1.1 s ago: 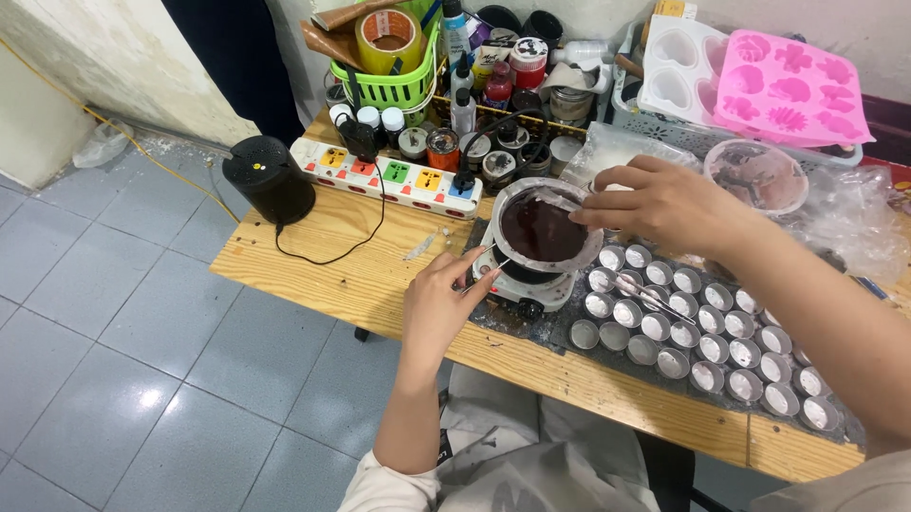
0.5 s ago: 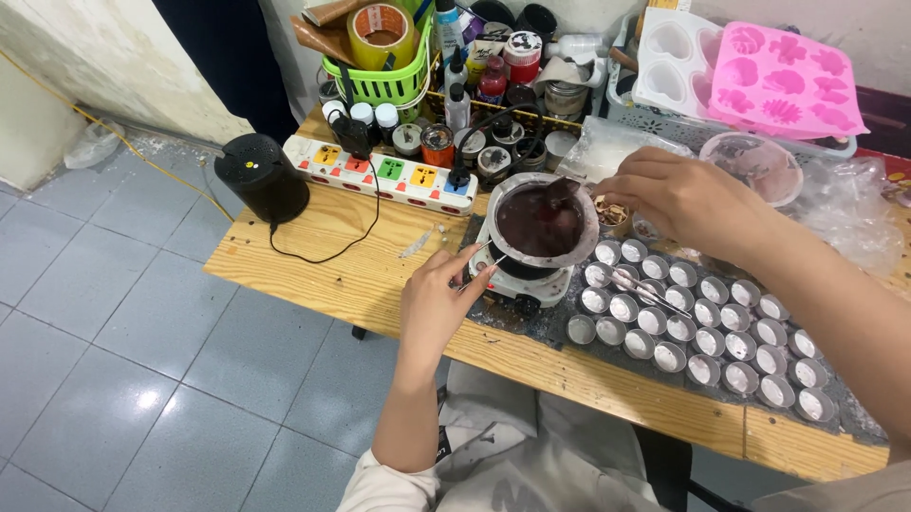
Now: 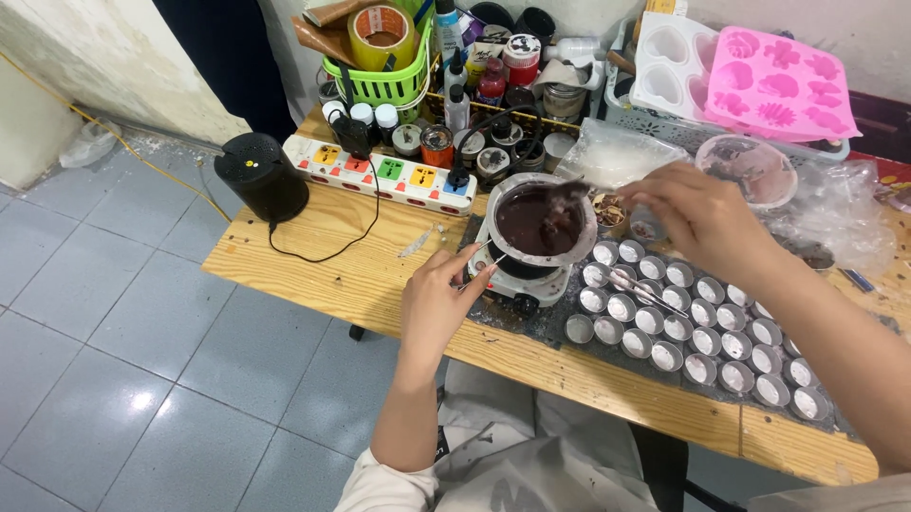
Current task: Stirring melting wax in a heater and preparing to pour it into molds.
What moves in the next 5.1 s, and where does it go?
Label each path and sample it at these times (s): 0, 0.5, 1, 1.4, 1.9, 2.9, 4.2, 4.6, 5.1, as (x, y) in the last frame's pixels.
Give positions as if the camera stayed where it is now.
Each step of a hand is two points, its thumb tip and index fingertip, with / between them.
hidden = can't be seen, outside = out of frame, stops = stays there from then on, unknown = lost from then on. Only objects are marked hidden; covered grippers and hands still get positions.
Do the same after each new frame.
metal spoon: (595, 191) (617, 206) (590, 207) (574, 214) (581, 234) (564, 231) (506, 215) (541, 201) (529, 204)
left hand: (493, 271)/(476, 244) (494, 272)/(476, 246) (495, 272)/(477, 246) (495, 273)/(479, 247) (499, 273)/(482, 247) (482, 261)/(471, 236) (457, 232)/(461, 204) stops
right hand: (639, 206)/(626, 194) (679, 207)/(663, 205) (620, 225)/(604, 201) (599, 236)/(590, 218) (593, 224)/(587, 223) (571, 226)/(570, 217) (518, 210)/(507, 203) (550, 202)/(544, 195) (524, 169)/(531, 168)

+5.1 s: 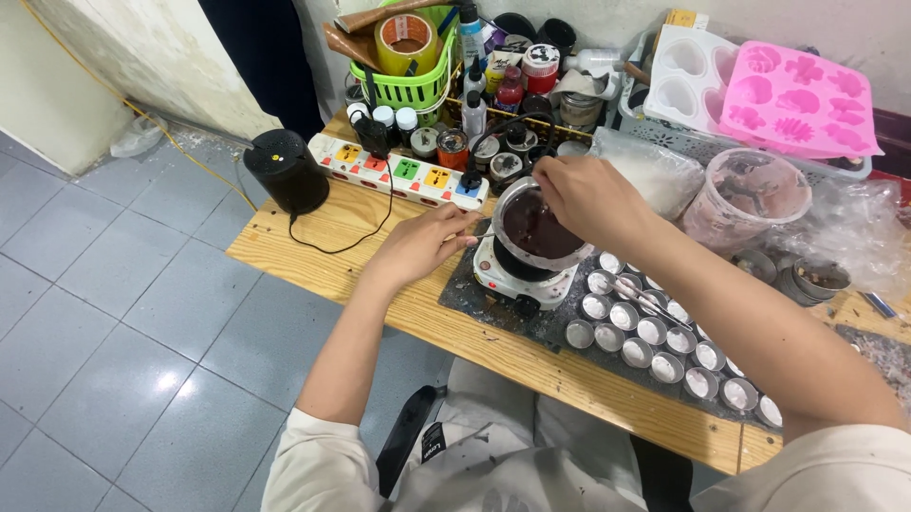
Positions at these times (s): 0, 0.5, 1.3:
metal spoon: (542, 212) (524, 229) (574, 206)
left hand: (474, 242)/(479, 216) (474, 243)/(478, 219) (498, 287)/(481, 245)
right hand: (538, 178)/(546, 177) (541, 227)/(530, 222) (603, 212)/(593, 201)

